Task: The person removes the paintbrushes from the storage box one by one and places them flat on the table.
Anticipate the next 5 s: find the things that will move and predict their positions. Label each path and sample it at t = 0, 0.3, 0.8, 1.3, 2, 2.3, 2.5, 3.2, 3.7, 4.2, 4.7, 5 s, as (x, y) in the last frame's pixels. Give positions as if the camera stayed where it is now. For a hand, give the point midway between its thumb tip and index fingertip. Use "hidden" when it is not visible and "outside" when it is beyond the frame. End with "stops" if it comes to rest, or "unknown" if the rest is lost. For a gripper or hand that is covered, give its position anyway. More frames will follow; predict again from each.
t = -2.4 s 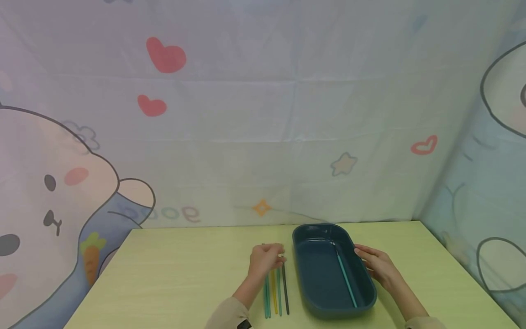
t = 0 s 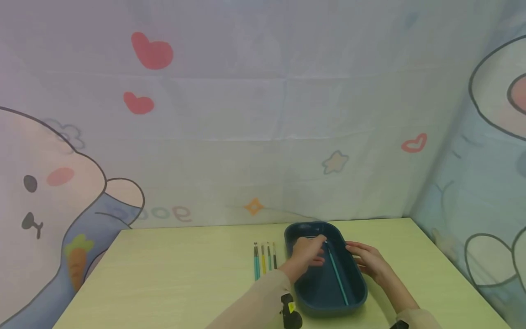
thin teal paintbrush: (338, 273) (338, 273) (338, 273) (338, 273) (338, 273) (337, 274) (336, 274) (333, 274) (333, 274) (331, 271) (330, 267) (327, 265)
left hand: (318, 235) (321, 237) (324, 240) (327, 243) (330, 253) (329, 256) unknown

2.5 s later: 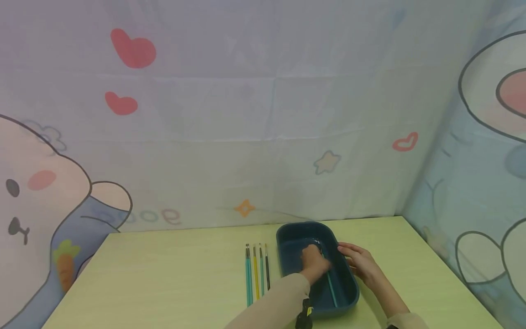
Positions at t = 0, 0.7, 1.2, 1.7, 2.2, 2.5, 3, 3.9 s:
thin teal paintbrush: (329, 275) (325, 275) (325, 275) (323, 272) (322, 268) (319, 266) (316, 265) hidden

